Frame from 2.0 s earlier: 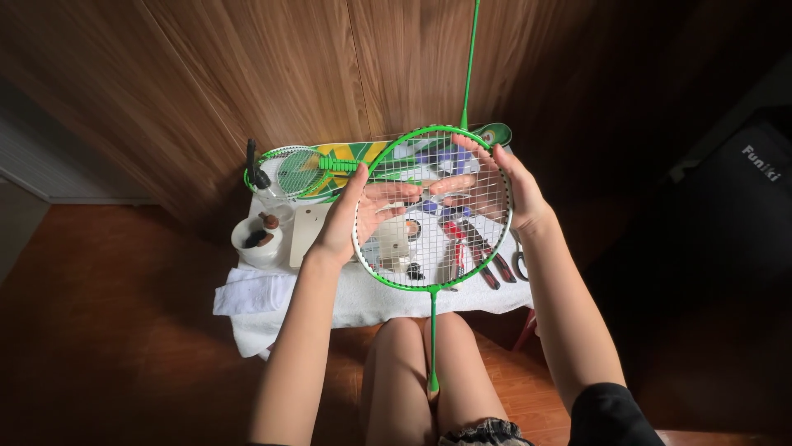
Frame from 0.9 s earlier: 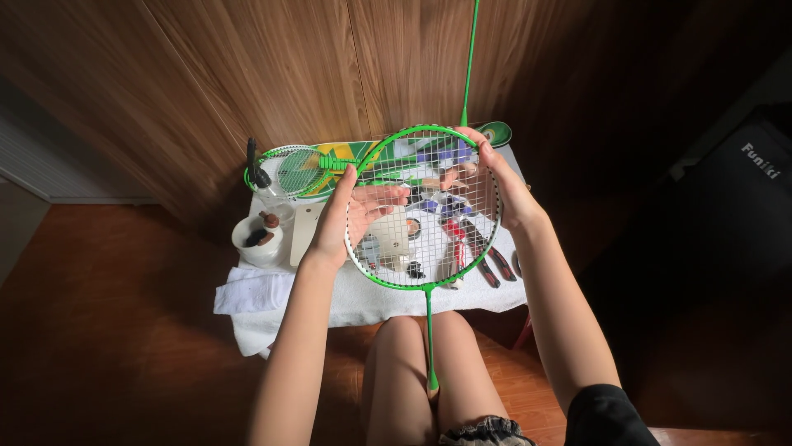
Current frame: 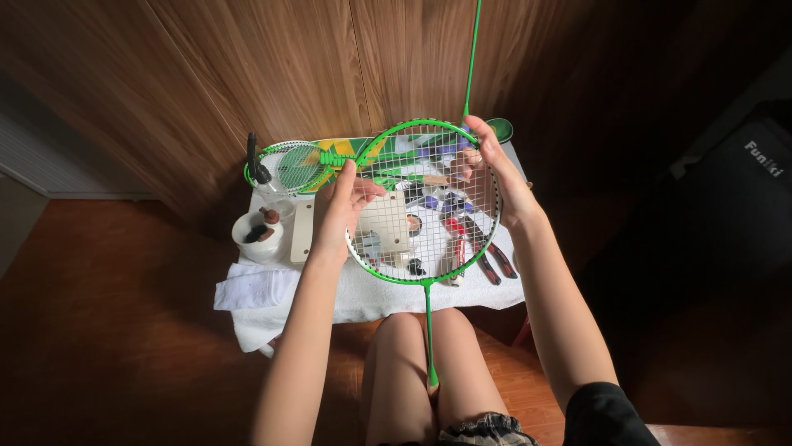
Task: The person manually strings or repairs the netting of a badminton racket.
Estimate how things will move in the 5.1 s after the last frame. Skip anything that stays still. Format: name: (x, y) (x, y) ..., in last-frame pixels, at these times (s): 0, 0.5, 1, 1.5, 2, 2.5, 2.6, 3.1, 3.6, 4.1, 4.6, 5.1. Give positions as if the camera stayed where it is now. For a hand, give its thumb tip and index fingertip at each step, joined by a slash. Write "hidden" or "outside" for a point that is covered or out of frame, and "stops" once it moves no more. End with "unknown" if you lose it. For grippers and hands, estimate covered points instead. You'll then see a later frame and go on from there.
left hand: (346, 166)/(373, 188) (354, 165)/(375, 184) (346, 163)/(392, 176) (346, 163)/(392, 170) (344, 163)/(388, 169) (339, 164)/(377, 166) (339, 164)/(378, 166) (334, 169)/(382, 190) (334, 170)/(396, 198) (336, 171)/(393, 198) (334, 172)/(388, 199) (336, 173)/(356, 203)
right hand: (486, 141)/(465, 120) (499, 140)/(465, 129) (494, 140)/(448, 142) (495, 140)/(443, 146) (491, 140)/(444, 142) (489, 143)/(447, 141) (490, 144)/(450, 138) (493, 153)/(468, 137) (496, 142)/(444, 145) (495, 143)/(446, 147) (496, 146)/(454, 139) (500, 147)/(469, 133)

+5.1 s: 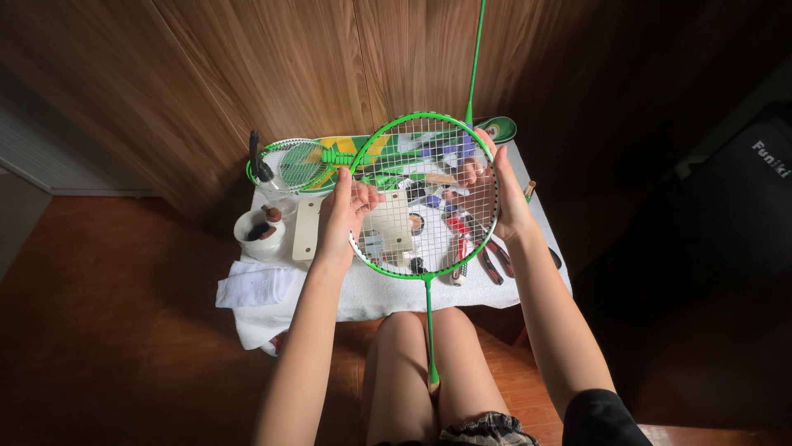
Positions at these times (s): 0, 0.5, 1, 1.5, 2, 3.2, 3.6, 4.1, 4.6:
left hand: (340, 171)/(359, 202) (338, 169)/(380, 193) (337, 170)/(389, 197) (338, 169)/(405, 201) (340, 170)/(394, 199) (335, 171)/(372, 195) (335, 170)/(373, 194) (336, 179)/(371, 181) (335, 178)/(387, 186)
right hand: (505, 146)/(474, 132) (505, 141)/(450, 146) (505, 140)/(447, 150) (508, 142)/(446, 152) (505, 142)/(447, 151) (502, 145)/(456, 149) (501, 148)/(457, 143) (506, 150)/(461, 143) (508, 149)/(465, 143)

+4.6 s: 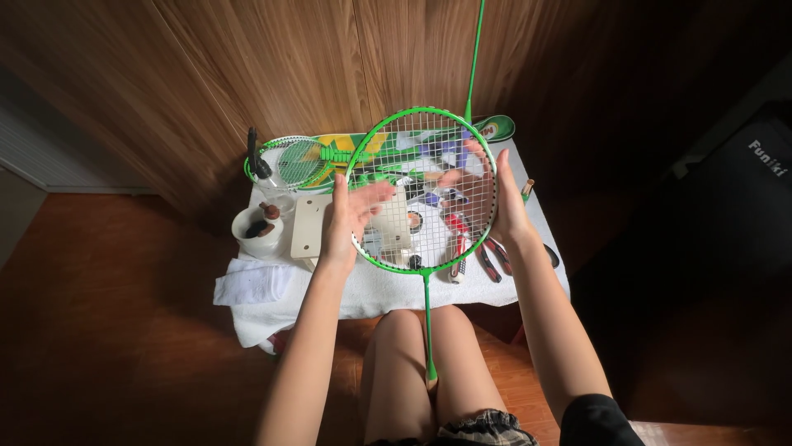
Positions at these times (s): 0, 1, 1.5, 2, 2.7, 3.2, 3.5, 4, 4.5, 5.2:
left hand: (336, 177)/(388, 185) (341, 178)/(390, 205) (337, 178)/(402, 201) (334, 177)/(394, 187) (333, 178)/(394, 188) (334, 178)/(400, 188) (332, 178)/(399, 187) (335, 180)/(380, 184) (330, 177)/(398, 202) (329, 178)/(392, 196)
right hand: (510, 148)/(466, 141) (511, 147)/(455, 153) (509, 147)/(450, 155) (506, 149)/(453, 152) (506, 148)/(452, 155) (507, 147)/(449, 158) (512, 148)/(446, 157) (515, 151)/(462, 151) (506, 161)/(448, 172) (503, 160)/(448, 166)

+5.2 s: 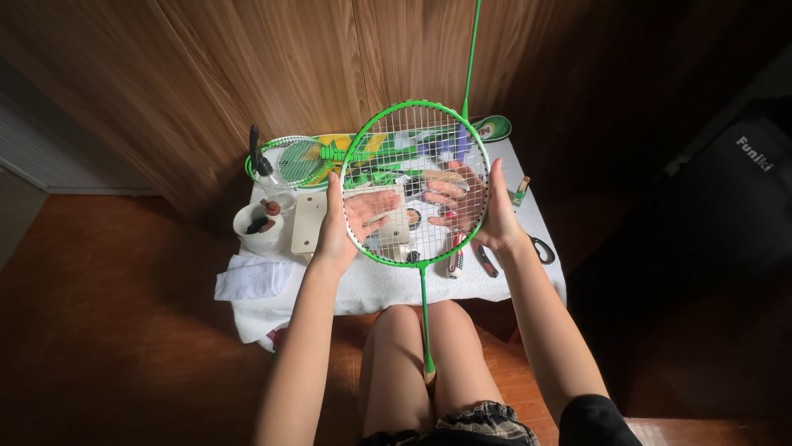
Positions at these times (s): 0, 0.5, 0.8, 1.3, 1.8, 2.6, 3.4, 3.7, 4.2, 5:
left hand: (331, 176)/(393, 194) (327, 177)/(391, 198) (327, 181)/(372, 207) (330, 177)/(376, 202) (333, 180)/(377, 193) (329, 179)/(384, 182) (335, 179)/(398, 185) (332, 179)/(396, 188) (333, 179)/(391, 190) (337, 180)/(390, 205)
right hand: (503, 159)/(448, 166) (502, 159)/(446, 164) (500, 158)/(444, 165) (501, 161)/(456, 161) (497, 162)/(470, 154) (500, 158)/(455, 156) (506, 158)/(449, 162) (507, 157)/(449, 163) (508, 158)/(451, 163) (507, 157)/(456, 159)

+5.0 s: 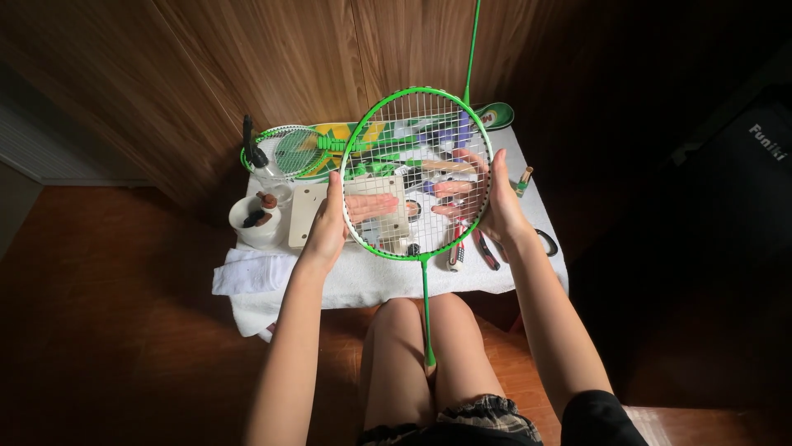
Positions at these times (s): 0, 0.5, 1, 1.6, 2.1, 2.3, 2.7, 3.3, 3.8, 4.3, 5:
left hand: (333, 174)/(387, 199) (326, 174)/(390, 198) (326, 173)/(391, 196) (324, 175)/(390, 193) (324, 169)/(387, 185) (320, 168)/(381, 182) (327, 173)/(389, 187) (326, 168)/(392, 175) (324, 171)/(390, 179) (327, 171)/(396, 183) (334, 172)/(387, 184)
right hand: (505, 148)/(454, 152) (503, 149)/(450, 154) (504, 149)/(451, 154) (500, 152)/(455, 152) (491, 154)/(456, 159) (486, 154)/(463, 155) (491, 154)/(447, 164) (494, 155)/(443, 162) (491, 155)/(442, 160) (494, 153)/(441, 162) (493, 155)/(459, 156)

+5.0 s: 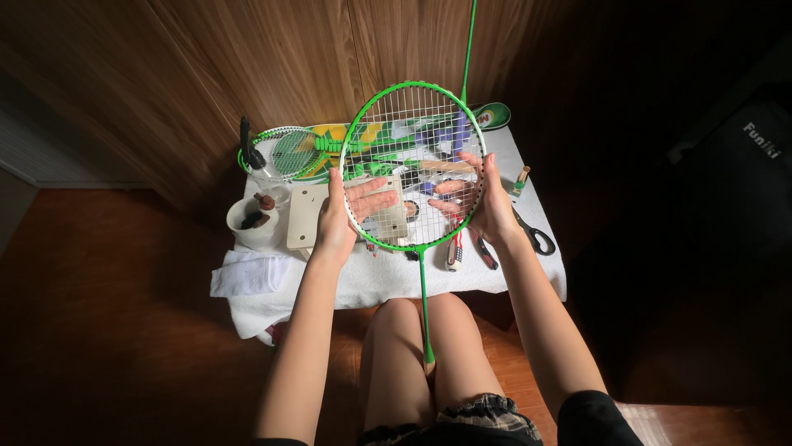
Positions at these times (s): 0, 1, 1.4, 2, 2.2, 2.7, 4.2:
left hand: (332, 171)/(386, 183) (327, 171)/(384, 182) (326, 171)/(385, 179) (327, 172)/(386, 181) (327, 175)/(374, 182) (331, 175)/(369, 185) (324, 172)/(383, 176)
right hand: (493, 153)/(459, 154) (494, 153)/(450, 155) (497, 154)/(441, 155) (497, 153)/(440, 156) (497, 154)/(438, 157) (499, 155)/(440, 158) (492, 153)/(442, 166)

